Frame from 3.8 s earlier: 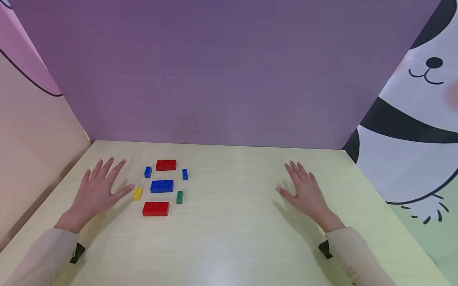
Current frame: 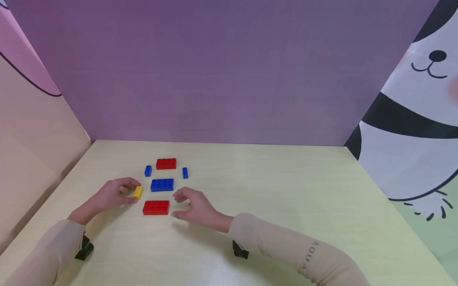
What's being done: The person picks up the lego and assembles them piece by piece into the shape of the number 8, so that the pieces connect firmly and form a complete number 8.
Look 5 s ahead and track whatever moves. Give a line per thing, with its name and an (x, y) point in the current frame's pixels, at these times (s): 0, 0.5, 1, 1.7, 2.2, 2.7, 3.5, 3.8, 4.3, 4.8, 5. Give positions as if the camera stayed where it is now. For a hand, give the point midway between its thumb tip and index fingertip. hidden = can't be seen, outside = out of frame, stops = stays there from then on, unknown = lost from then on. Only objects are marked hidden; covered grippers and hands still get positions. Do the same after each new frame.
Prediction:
small yellow lego brick: (138, 192) (138, 192) (138, 192) (138, 192) (138, 191) (137, 187) (143, 191) (145, 198) (145, 202) stops
left hand: (152, 191) (153, 191) (153, 191) (153, 191) (153, 191) (152, 188) (157, 192) (158, 197) (159, 202) stops
right hand: (184, 203) (178, 205) stops

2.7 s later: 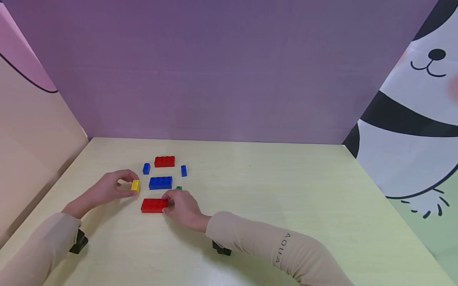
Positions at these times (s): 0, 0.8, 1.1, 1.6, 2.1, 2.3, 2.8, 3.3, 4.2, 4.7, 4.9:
small yellow lego brick: (135, 185) (141, 189) (143, 196) (144, 201) stops
left hand: (150, 186) (155, 190) (157, 196) (158, 200) stops

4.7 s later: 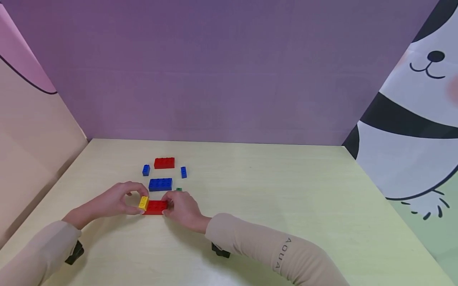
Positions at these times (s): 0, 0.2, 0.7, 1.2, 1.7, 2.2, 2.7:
right hand: (173, 206) (173, 206) (173, 205) (173, 206) (174, 205) (178, 196) (184, 187)

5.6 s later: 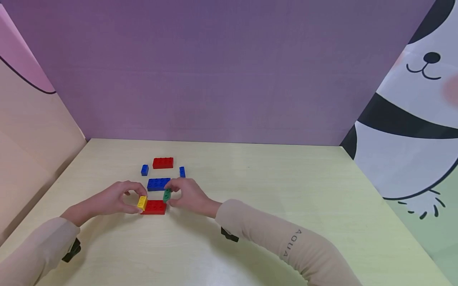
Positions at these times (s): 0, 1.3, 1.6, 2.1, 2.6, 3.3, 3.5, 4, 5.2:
small green lego brick: (167, 195) (161, 203) stops
right hand: (177, 194) (171, 201) stops

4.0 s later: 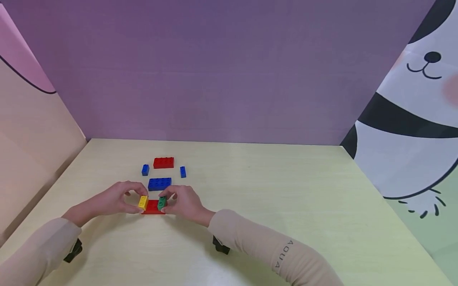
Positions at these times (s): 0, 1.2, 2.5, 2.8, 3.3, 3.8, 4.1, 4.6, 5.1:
left hand: (158, 202) (158, 202) (157, 190) (159, 182) (163, 183) (165, 184) (165, 184) (163, 185) (158, 183)

